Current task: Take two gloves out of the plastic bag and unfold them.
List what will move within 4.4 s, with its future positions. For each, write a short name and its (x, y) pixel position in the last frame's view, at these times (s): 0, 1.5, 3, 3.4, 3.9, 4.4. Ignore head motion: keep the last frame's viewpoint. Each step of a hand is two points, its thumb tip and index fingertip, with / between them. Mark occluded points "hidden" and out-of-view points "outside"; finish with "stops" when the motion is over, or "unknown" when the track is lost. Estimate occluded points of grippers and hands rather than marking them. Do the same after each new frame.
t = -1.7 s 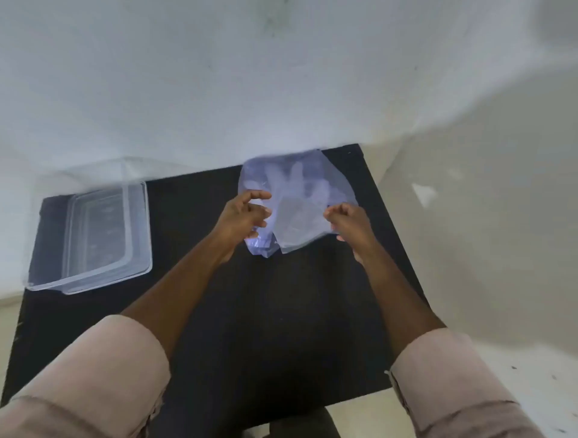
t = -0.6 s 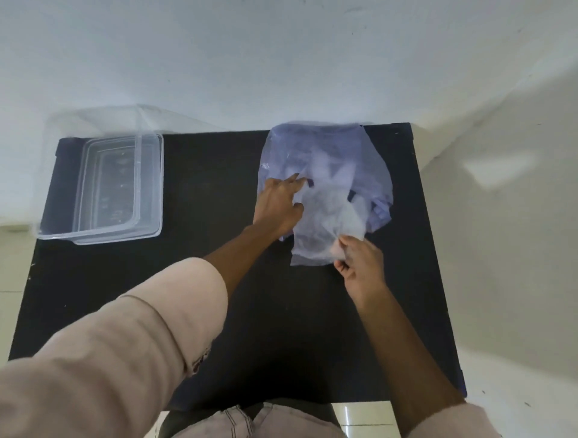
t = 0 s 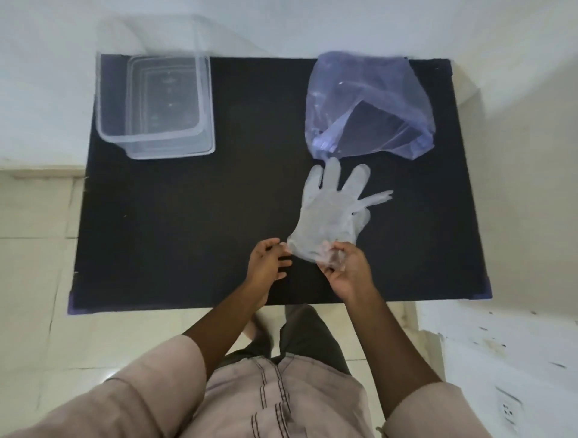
clear plastic glove: (332, 212) (305, 227) (298, 229) (296, 230) (321, 235) (345, 199)
clear plastic glove: hidden hidden (275, 271) (277, 271) (285, 269) (292, 258)
left hand: (281, 246)/(283, 243) (273, 272)/(270, 259) (288, 310)/(277, 269) (287, 312)/(277, 270) (287, 313)/(277, 267) (284, 315)/(278, 267)
right hand: (328, 246)/(327, 236) (280, 264)/(285, 259) (301, 242)/(305, 244) (307, 239)/(308, 242) (348, 207)/(343, 205) (374, 150)/(372, 154)

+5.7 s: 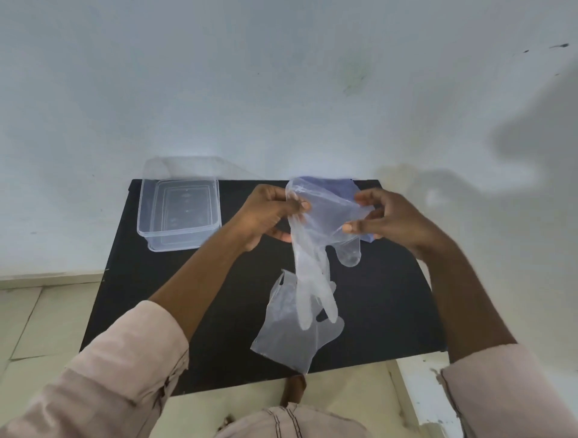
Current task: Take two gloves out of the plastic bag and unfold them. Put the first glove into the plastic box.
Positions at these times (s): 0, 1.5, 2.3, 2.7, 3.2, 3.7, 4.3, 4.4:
clear plastic glove: (318, 233) (316, 219) (295, 212) (266, 204) (210, 181) (183, 150) (190, 176) (194, 188)
left hand: (307, 207)/(307, 209) (289, 179)/(295, 184) (263, 170)/(267, 180) (239, 160)/(240, 168) (170, 142)/(173, 148) (136, 107)/(133, 109) (153, 176)/(156, 179) (157, 186)/(159, 185)
right hand: (343, 228)/(350, 203) (358, 187)/(350, 195) (331, 177)/(322, 186) (288, 163)/(285, 169) (219, 144)/(217, 145) (181, 106)/(178, 107) (189, 172)/(193, 180) (191, 181)/(195, 190)

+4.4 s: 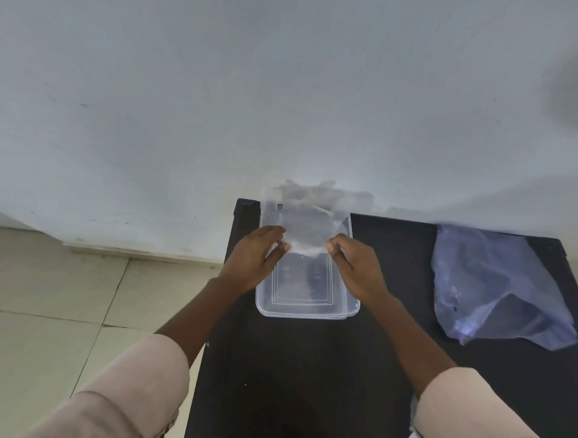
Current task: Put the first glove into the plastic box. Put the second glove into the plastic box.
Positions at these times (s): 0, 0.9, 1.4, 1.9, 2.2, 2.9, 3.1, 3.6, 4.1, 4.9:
clear plastic glove: (309, 221) (304, 255) (305, 258) (292, 243) stops
clear plastic glove: (414, 417) (414, 417) (414, 417) (414, 417) (414, 417) (427, 433) outside outside (445, 436) outside
left hand: (286, 246)/(284, 236) (293, 281)/(275, 281) (291, 283)/(289, 273) (392, 279)/(397, 272) (468, 368)/(470, 358) outside outside outside outside outside
right hand: (332, 245)/(332, 255) (338, 292)/(326, 296) (339, 272)/(321, 262) (413, 284)/(407, 274) (492, 371)/(479, 361) outside outside outside outside outside

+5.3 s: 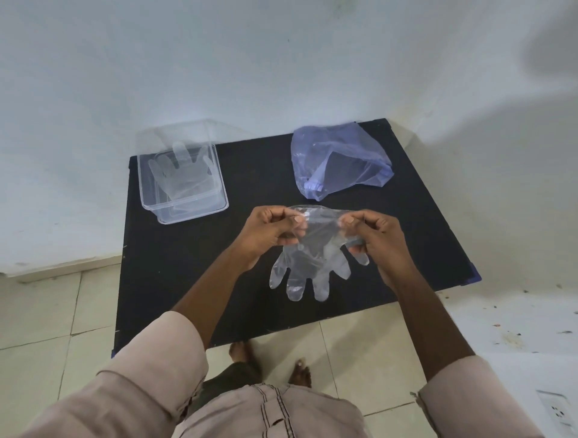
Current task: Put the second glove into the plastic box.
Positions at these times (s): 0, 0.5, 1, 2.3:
clear plastic glove: (316, 248) (264, 217) (185, 152) (184, 160)
left hand: (300, 219)/(303, 221) (234, 184)/(240, 188) (142, 117)/(146, 118) (165, 178)/(168, 183)
right hand: (346, 216)/(339, 219) (279, 181)/(271, 184) (185, 115)/(178, 116) (197, 166)/(197, 169)

